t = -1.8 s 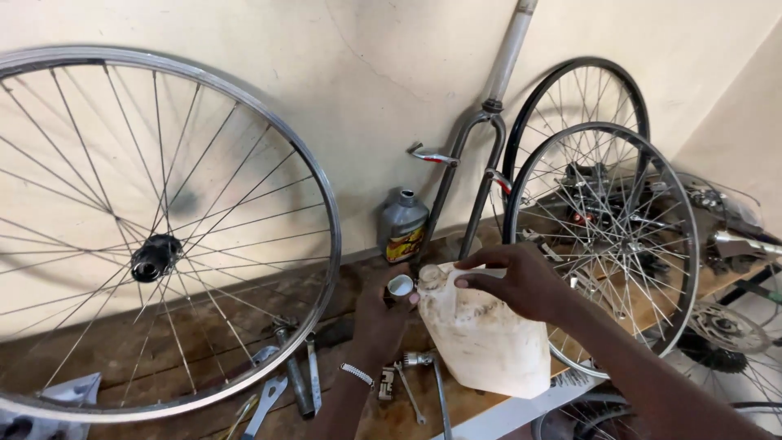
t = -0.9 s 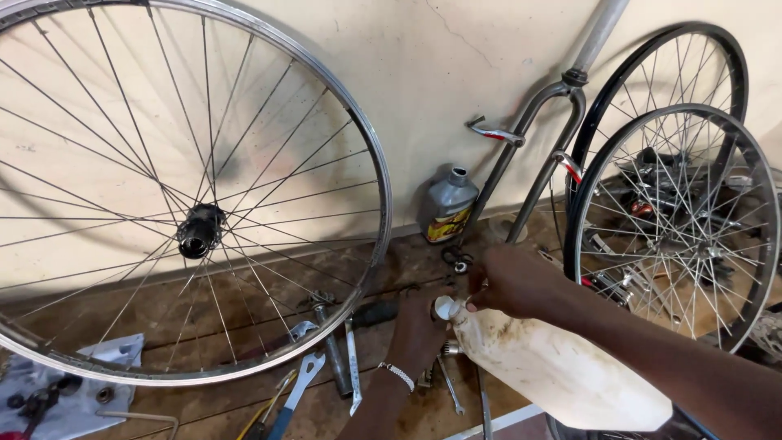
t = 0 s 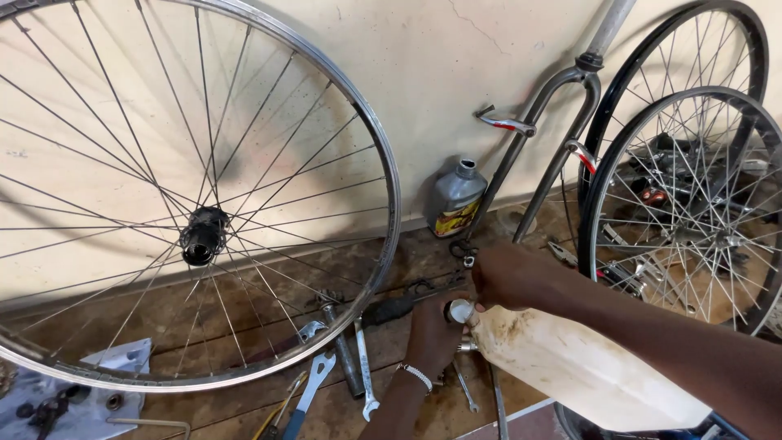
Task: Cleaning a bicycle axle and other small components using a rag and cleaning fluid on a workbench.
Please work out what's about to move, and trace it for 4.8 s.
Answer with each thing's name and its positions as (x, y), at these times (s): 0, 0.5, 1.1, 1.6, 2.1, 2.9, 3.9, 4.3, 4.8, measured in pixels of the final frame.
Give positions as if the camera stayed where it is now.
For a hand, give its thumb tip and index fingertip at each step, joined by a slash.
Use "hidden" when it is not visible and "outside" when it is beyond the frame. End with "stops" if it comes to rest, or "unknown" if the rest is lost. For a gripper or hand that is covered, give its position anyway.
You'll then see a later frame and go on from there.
white plastic jerrycan: (584, 369) (587, 369) (581, 372) (583, 351) (606, 355) (592, 344) (663, 432) (653, 419) (651, 401)
small white cup: (461, 312) (462, 308) (466, 314) (441, 306) (417, 316) (415, 325) stops
left hand: (470, 323)/(476, 300) (472, 325)/(475, 298) (481, 328)/(478, 297) (456, 320)/(448, 290) (424, 328)/(421, 302) (419, 342)/(414, 312) (542, 325)/(546, 323) (572, 282)/(571, 297) (587, 276)/(586, 276)
right hand: (479, 310)/(491, 302) (483, 307)/(489, 297) (488, 314)/(497, 304) (563, 292)/(567, 280) (646, 315)/(664, 312) (643, 314)/(657, 316) (755, 426)/outside (738, 408)/(754, 432) (725, 392)/(739, 422)

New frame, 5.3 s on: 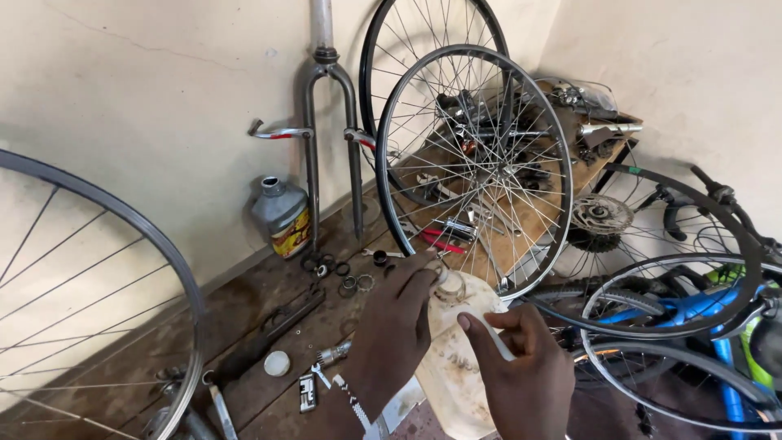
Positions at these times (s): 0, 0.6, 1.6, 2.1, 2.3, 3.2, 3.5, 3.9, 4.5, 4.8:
white plastic jerrycan: (462, 354) (477, 381) (452, 419) (417, 389) (416, 394) (416, 394) (416, 394) (416, 394) hidden hidden
silver bicycle wheel with black hub: (67, 312) (67, 312) (67, 312) (67, 312) (67, 312) (67, 312) (67, 312) (67, 312) outside outside
jerrycan screw cap: (437, 270) (463, 297) (468, 372) hidden hidden hidden hidden hidden hidden hidden
yellowish toothbrush: hidden hidden outside outside outside outside outside (239, 392) (240, 344) (186, 404)
grey metal tube: (195, 424) (195, 424) (195, 424) (195, 424) (195, 424) (195, 424) (195, 424) (195, 424) (195, 424) (180, 439)
left hand: (428, 294)/(438, 273) (448, 340)/(474, 296) outside (435, 410)/(436, 408) unknown
right hand: (463, 320)/(487, 335) (483, 338)/(499, 357) (450, 422)/(463, 395) (430, 377)/(432, 355) (431, 393)/(430, 387) outside outside outside (180, 400)/(176, 399) outside

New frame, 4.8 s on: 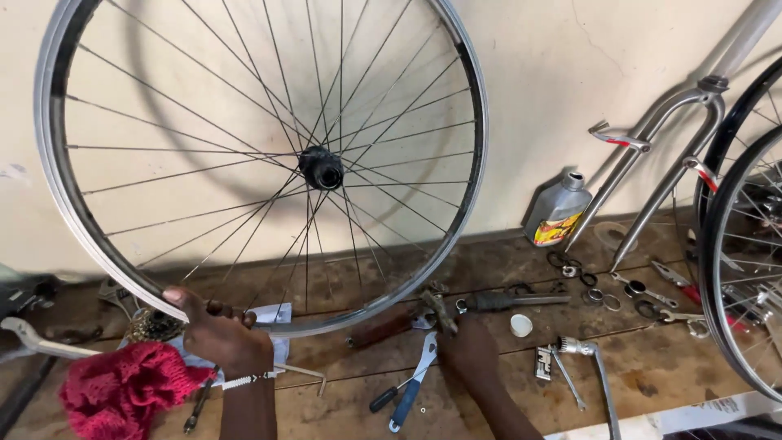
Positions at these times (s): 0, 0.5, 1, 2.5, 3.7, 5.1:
small white cup: (520, 325) (520, 325) (520, 325) (520, 325) (559, 331) (505, 328)
silver bicycle wheel with black hub: (320, 167) (299, 143) (287, 135) (376, 199) (381, 204) (381, 204)
yellowish toothbrush: (440, 312) (393, 368) (377, 347) (511, 251) (556, 328) hidden
blue-handled cone wrench: (413, 381) (400, 406) (382, 358) (465, 258) (477, 257) (477, 257)
black-handled screwdriver: (387, 396) (384, 401) (365, 370) (448, 268) (455, 270) (455, 270)
grey metal tube: (442, 332) (406, 378) (370, 361) (480, 258) (500, 256) (500, 256)
red-handled adjustable wrench: (391, 328) (391, 328) (396, 327) (454, 258) (466, 262) (466, 262)
large silver combination spanner: (471, 344) (471, 344) (471, 344) (471, 344) (509, 356) (528, 298)
left hand: (165, 290)/(219, 313) (137, 278)/(183, 302) (136, 285)/(189, 279) (249, 280)/(276, 308) (498, 327)/(469, 296) (480, 344)/(492, 324)
right hand: (441, 336)/(452, 338) (408, 396)/(386, 352) (390, 367)/(380, 339) (512, 256)/(507, 246) (552, 336)/(565, 319) (523, 332)/(529, 332)

